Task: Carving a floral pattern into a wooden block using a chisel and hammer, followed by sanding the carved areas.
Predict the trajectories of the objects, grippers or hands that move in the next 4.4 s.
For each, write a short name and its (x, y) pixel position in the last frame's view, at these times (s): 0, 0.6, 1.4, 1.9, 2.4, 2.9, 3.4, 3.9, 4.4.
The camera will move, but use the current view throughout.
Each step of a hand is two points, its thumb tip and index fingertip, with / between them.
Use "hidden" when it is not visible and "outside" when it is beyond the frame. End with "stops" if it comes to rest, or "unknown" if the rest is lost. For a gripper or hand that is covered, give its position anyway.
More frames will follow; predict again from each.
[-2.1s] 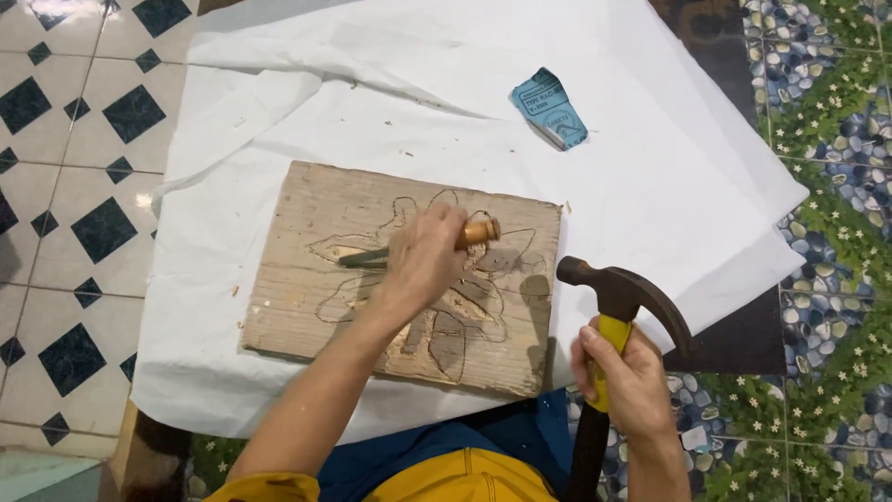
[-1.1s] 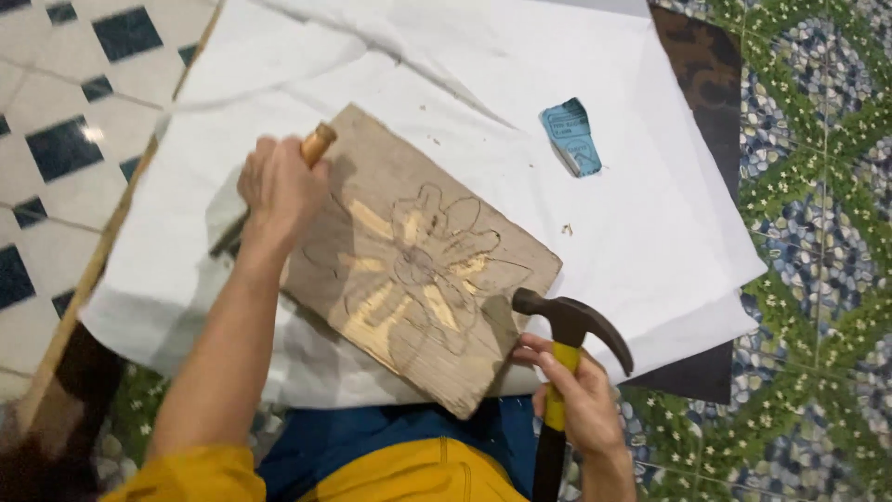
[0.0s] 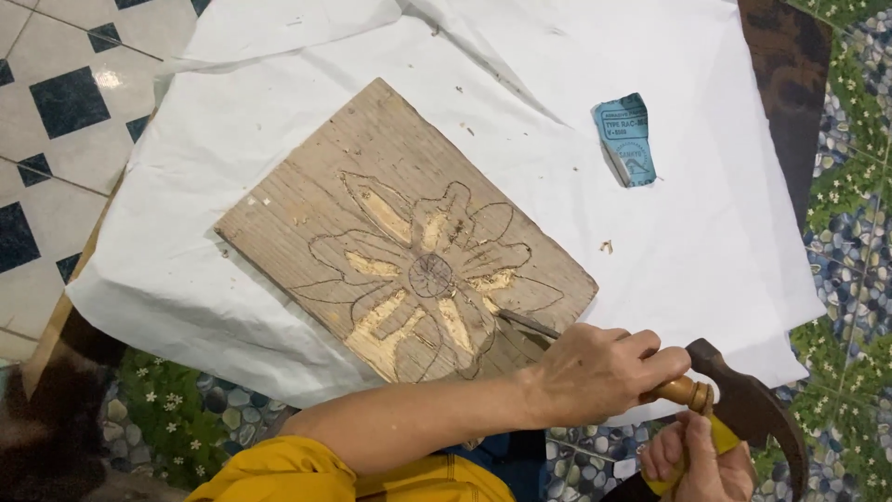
wooden block with flower carving: (404, 258) (404, 258) (404, 258) (404, 258) (404, 258) (404, 258) (429, 275) (451, 280) (441, 295)
wooden-handled chisel: (602, 354) (611, 357) (604, 353) (599, 352) (587, 337) (273, 252) (234, 249) (259, 241) (288, 212)
claw hammer with yellow and black handle: (704, 446) (707, 456) (741, 484) outside (704, 478) (778, 337) (747, 314) (796, 390) (605, 425)
large white covering sheet: (460, 188) (460, 188) (460, 188) (460, 188) (460, 188) (440, 181) (449, 192) (412, 192) (392, 205)
left hand: (676, 387)/(666, 363) (677, 396)/(667, 367) (663, 388)/(656, 371) (651, 381)/(653, 369) (632, 366)/(630, 365) (352, 212)/(352, 191) (316, 222)/(282, 207) (339, 208)/(308, 198) (341, 205)/(330, 204)
right hand: (701, 417)/(680, 415) (720, 427)/(697, 410) (736, 478)/(738, 452) (732, 464)/(728, 491) (670, 456)/(677, 450) (748, 331)/(771, 333) (732, 307)/(749, 308) (775, 377)/(802, 385) (594, 378)/(603, 376)

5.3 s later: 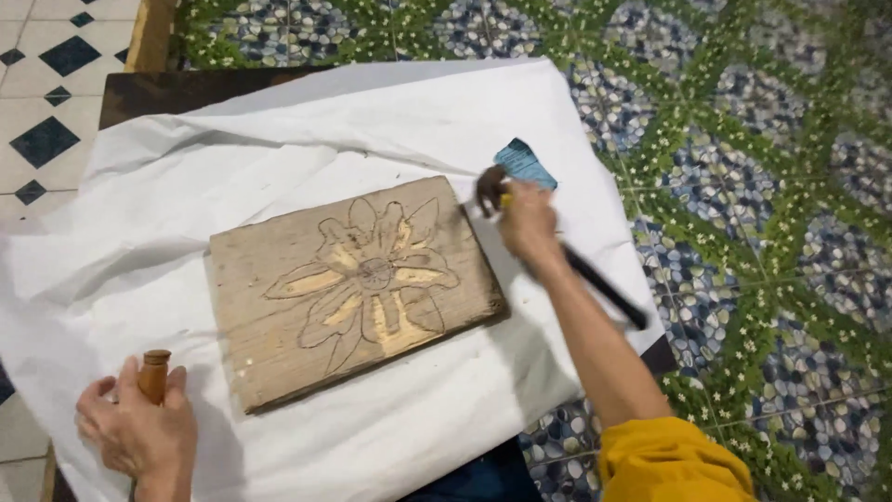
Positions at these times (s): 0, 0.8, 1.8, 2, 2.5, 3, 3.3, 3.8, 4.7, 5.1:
wooden block with flower carving: (354, 287) (354, 287) (370, 313) (370, 316) (355, 306) (355, 306) (364, 325) (368, 326) stops
wooden-handled chisel: (145, 425) (236, 338) (230, 375) (232, 410) (414, 285) (276, 326) (221, 381) (224, 358) (515, 272) (508, 261)
claw hammer with yellow and black handle: (553, 244) (661, 317) (556, 337) (557, 362) (591, 349) (588, 385) (547, 372) (556, 371) (648, 310) (701, 327)
large white covering sheet: (334, 272) (410, 287) (389, 280) stops
left hand: (183, 374)/(151, 366) (258, 296)/(246, 294) (271, 355)/(251, 358) (273, 381)/(250, 379) (463, 282)/(469, 274) (327, 283)/(331, 277) (266, 332)/(243, 329) (283, 304)/(252, 295) (558, 271)/(547, 245) (546, 259)/(540, 239)
right hand: (507, 221)/(512, 200) (621, 278)/(642, 277) (512, 297)/(522, 297) (515, 321)/(523, 312) (558, 308)/(559, 311) (564, 333)/(556, 344) (511, 317)/(517, 318) (525, 319)/(522, 321) (640, 274)/(629, 275) (718, 295)/(716, 300)

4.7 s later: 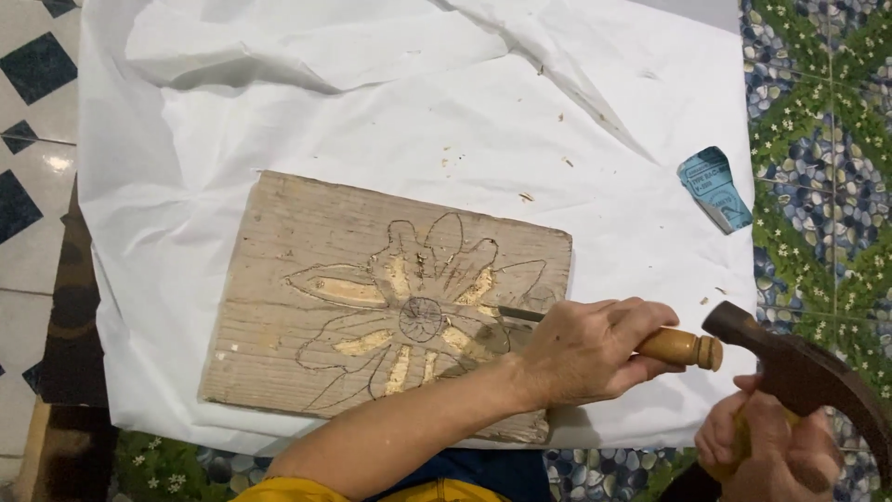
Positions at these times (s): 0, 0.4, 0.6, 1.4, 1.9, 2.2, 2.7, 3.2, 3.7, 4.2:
wooden-handled chisel: (608, 332) (607, 319) (610, 319) (603, 314) (597, 312) (597, 314) (588, 324) (580, 315) (615, 327) (615, 322)
claw hammer with yellow and black handle: (753, 439) (781, 447) (779, 443) (752, 438) (729, 434) (717, 432) (713, 448) (710, 450) (739, 451) (760, 451)
left hand: (670, 361)/(670, 321) (668, 348)/(668, 311) (665, 340)/(661, 309) (648, 328)/(650, 307) (640, 333)/(639, 312) (638, 331)/(636, 315) (622, 340)/(614, 337) (622, 329)/(620, 332) (651, 342)/(665, 328) (664, 334)/(663, 316)
right hand: (765, 392)/(746, 380) (826, 425)/(820, 429) (844, 432)/(825, 400) (796, 382)/(763, 412) (755, 372)/(742, 397) (753, 382)/(728, 396) (733, 388)/(714, 409) (724, 399)/(710, 415) (763, 400)/(747, 425) (788, 394)/(764, 416)

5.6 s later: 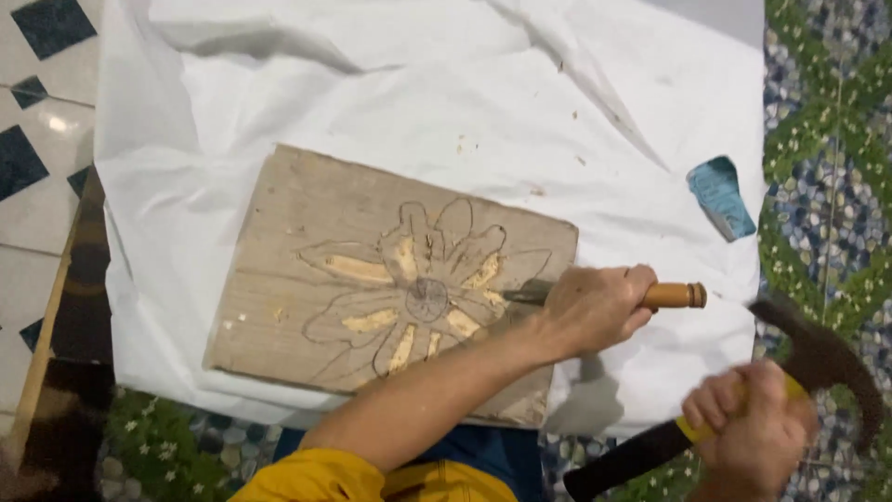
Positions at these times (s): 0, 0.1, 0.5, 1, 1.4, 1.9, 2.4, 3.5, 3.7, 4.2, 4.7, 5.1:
wooden-handled chisel: (604, 294) (598, 292) (583, 286) (617, 304) (612, 295) (606, 299) (593, 291) (623, 299) (621, 301) (613, 297) (603, 299) (603, 295)
claw hammer with yellow and black handle: (718, 416) (713, 409) (703, 400) (733, 421) (743, 427) (719, 410) (705, 411) (752, 424) (750, 428) (730, 417) (706, 406) (714, 410)
left hand: (643, 305)/(639, 289) (642, 302)/(634, 287) (624, 279)/(618, 283) (665, 318)/(661, 298) (656, 307)/(655, 288) (651, 309)/(645, 292) (632, 295)/(626, 289) (670, 316)/(669, 295) (664, 317)/(668, 296) (654, 313)/(654, 299) (646, 313)/(639, 301) (643, 300)/(638, 291)
right hand: (740, 364)/(729, 398) (736, 354)/(720, 382) (725, 346)/(726, 366) (770, 365)/(751, 384) (768, 376)/(754, 414) (743, 359)/(724, 384) (719, 361)/(707, 386) (786, 374)/(772, 389) (761, 374)/(749, 392) (758, 362)/(747, 398) (734, 354)/(726, 388) (744, 357)/(731, 384)

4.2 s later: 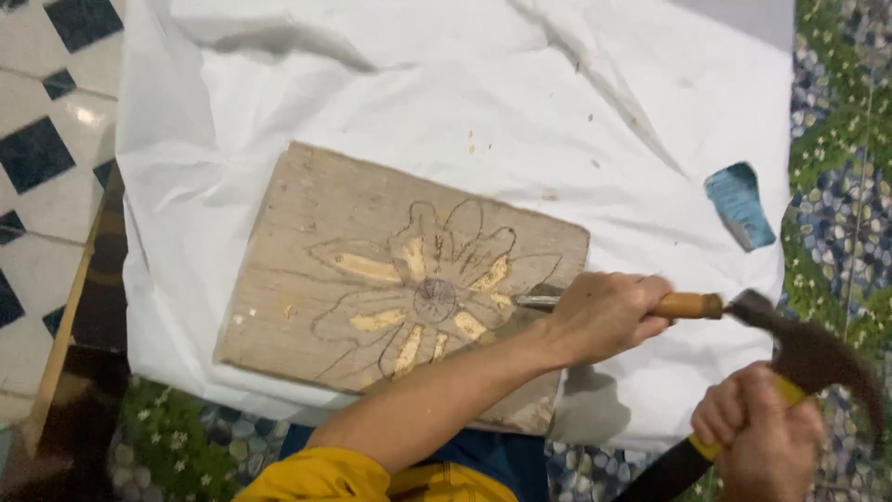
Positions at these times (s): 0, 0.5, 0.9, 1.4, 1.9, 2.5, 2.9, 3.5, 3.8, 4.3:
wooden-handled chisel: (617, 303) (606, 305) (606, 301) (612, 299) (603, 291) (591, 289) (477, 272) (434, 267) (422, 274) (377, 153)
claw hammer with yellow and black handle: (733, 425) (709, 415) (717, 418) (725, 419) (704, 395) (703, 402) (734, 419) (656, 288) (626, 262) (626, 262)
blue-backed sandpaper piece: (740, 205) (740, 205) (740, 205) (740, 205) (740, 205) (740, 205) (740, 205) (740, 205) (706, 180) (698, 239)
left hand: (658, 320)/(658, 306) (651, 320)/(644, 307) (647, 306)/(642, 297) (656, 309)/(657, 292) (649, 304)/(644, 289) (631, 294)/(626, 288) (542, 297)/(534, 263) (482, 270)/(475, 246) (471, 286)/(460, 251) (418, 126)/(407, 114)
right hand: (765, 372)/(753, 408) (741, 363)/(733, 398) (751, 367)/(738, 394) (757, 366)/(741, 392) (742, 333)/(734, 369) (721, 347)/(719, 375) (716, 347)/(702, 340) (601, 223)/(622, 207) (691, 190)/(724, 171) (710, 249)/(705, 226)

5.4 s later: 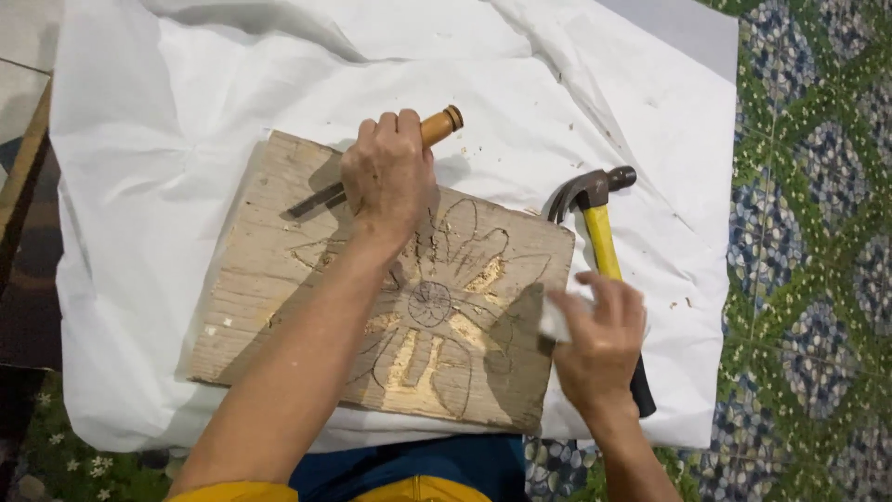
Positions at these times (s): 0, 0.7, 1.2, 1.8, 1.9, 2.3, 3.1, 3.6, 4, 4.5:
blue-backed sandpaper piece: (556, 318) (517, 309) (539, 329) (557, 323) (555, 321) (548, 329) (550, 333) (539, 328) (531, 322) (550, 316)
right hand: (570, 305)/(542, 289) (511, 283)/(512, 266) (533, 307)/(513, 294) (545, 299)/(539, 294) (543, 300)/(536, 293) (546, 306)/(529, 291) (552, 320)/(531, 299) (549, 324)/(524, 300) (539, 318)/(519, 295) (532, 290)/(530, 283)

